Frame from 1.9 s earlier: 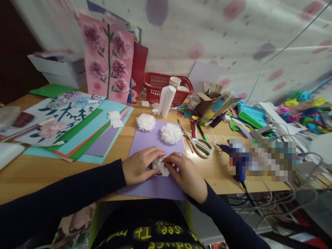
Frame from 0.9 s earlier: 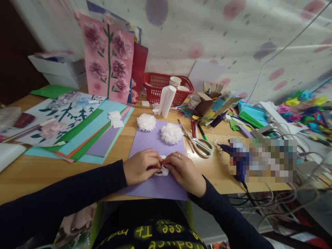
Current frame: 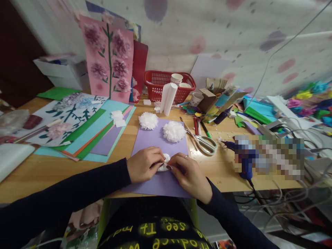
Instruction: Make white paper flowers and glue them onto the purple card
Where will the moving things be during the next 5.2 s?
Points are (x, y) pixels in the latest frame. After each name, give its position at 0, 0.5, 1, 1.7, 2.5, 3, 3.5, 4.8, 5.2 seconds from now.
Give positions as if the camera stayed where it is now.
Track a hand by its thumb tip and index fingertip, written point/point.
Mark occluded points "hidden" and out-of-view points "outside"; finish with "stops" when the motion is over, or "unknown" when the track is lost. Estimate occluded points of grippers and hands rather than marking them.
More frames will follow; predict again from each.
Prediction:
white tissue paper flower base: (164, 163) (164, 164) (164, 165) (167, 165) (169, 162) (172, 167) (172, 163) (166, 160) (171, 160)
left hand: (161, 162)/(165, 166) (161, 164)/(165, 166) (161, 167)/(164, 162) (154, 161)/(164, 154) (157, 163)/(154, 165) (174, 164)/(174, 167) (169, 166)/(175, 160) (149, 167)/(167, 163) (154, 173)/(169, 171)
right hand: (171, 166)/(168, 168) (171, 172)/(167, 171) (175, 173)/(162, 171) (178, 160)/(178, 152) (186, 168)/(170, 167) (181, 176)/(168, 174) (172, 181)/(174, 182) (167, 158)/(170, 160) (185, 152)/(182, 153)

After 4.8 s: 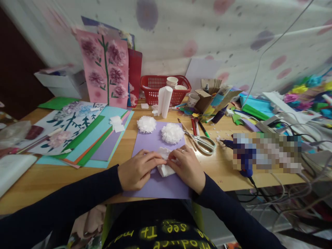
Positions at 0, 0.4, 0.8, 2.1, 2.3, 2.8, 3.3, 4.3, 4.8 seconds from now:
left hand: (148, 170)/(166, 165) (154, 176)/(169, 173) (156, 175)/(168, 174) (153, 172)/(165, 170) (151, 170)/(165, 164) (153, 172)/(165, 171) (164, 152)/(165, 154) (169, 176)/(171, 173) (162, 177)/(169, 178)
right hand: (166, 160)/(170, 162) (183, 153)/(181, 154) (189, 152)/(184, 147) (168, 162)/(165, 160) (170, 166)/(167, 164) (173, 186)/(164, 172) (171, 180)/(161, 171) (175, 160)/(172, 164) (174, 175)/(167, 166)

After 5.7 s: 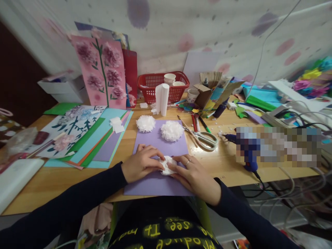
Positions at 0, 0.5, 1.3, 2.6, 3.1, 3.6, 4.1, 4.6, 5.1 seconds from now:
white tissue paper flower base: (168, 166) (169, 167) (167, 165) (169, 162) (168, 161) (167, 156) (153, 154) (151, 154) (145, 157)
left hand: (161, 167)/(163, 171) (168, 165)/(168, 167) (164, 165)/(161, 160) (169, 166)/(170, 168) (168, 166)/(168, 157) (167, 145)/(173, 139) (151, 134)/(150, 145) (149, 135)/(152, 146) (141, 142)/(157, 148)
right hand: (173, 173)/(168, 167) (173, 173)/(168, 166) (177, 171)/(169, 169) (173, 164)/(173, 168) (173, 160)/(173, 155) (171, 154)/(175, 151) (162, 163)/(154, 160) (157, 177)/(149, 163) (172, 167)/(160, 157)

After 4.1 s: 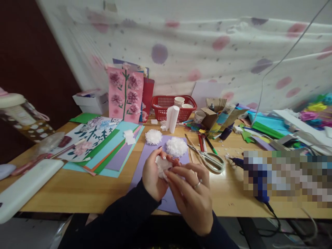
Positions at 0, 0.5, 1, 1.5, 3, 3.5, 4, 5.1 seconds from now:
white tissue paper flower base: (163, 167) (161, 168) (159, 169) (173, 173) (151, 149) (147, 150) hidden (136, 156)
blue hot glue gun: (257, 174) (257, 174) (257, 174) (257, 174) (257, 174) (257, 174) (252, 172) (153, 137)
left hand: (161, 149)/(162, 159) (160, 150)/(163, 160) (158, 155)/(170, 162) (182, 190)/(180, 144) (157, 144)/(158, 150) (153, 142)/(157, 143) (142, 174)/(154, 170) (142, 155)/(146, 158)
right hand: (172, 177)/(165, 173) (167, 190)/(160, 175) (181, 183)/(170, 171) (173, 172)/(170, 169) unknown

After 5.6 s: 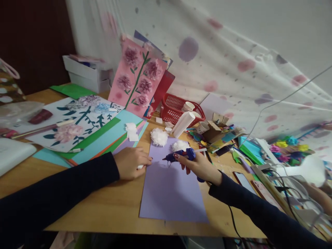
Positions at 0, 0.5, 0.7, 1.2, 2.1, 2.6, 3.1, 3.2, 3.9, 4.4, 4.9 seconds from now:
blue hot glue gun: (183, 156) (180, 154) (180, 155) (179, 154) (183, 155) (186, 160) (188, 157) (187, 157) (187, 158) (190, 161) (195, 165)

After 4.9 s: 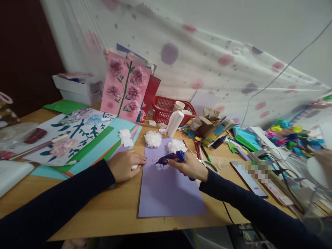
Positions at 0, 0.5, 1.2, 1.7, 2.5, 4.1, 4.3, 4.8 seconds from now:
white tissue paper flower base: (134, 167) (135, 167) (135, 167) (135, 167) (136, 167) (134, 155) (140, 128) hidden
blue hot glue gun: (174, 158) (176, 158) (178, 158) (179, 158) (178, 157) (184, 157) (187, 155) (188, 155)
left hand: (139, 165)/(146, 165) (139, 165)/(146, 165) (139, 165)/(146, 165) (140, 165)/(146, 165) (139, 165)/(146, 165) (140, 154)/(146, 154) (148, 126)/(147, 129) (170, 108)/(169, 105)
right hand: (166, 160)/(173, 169) (167, 161)/(173, 168) (170, 161)/(176, 167) (171, 160)/(176, 166) (171, 159)/(174, 165) (175, 160)/(181, 169) (179, 157)/(183, 168) (182, 156)/(182, 164)

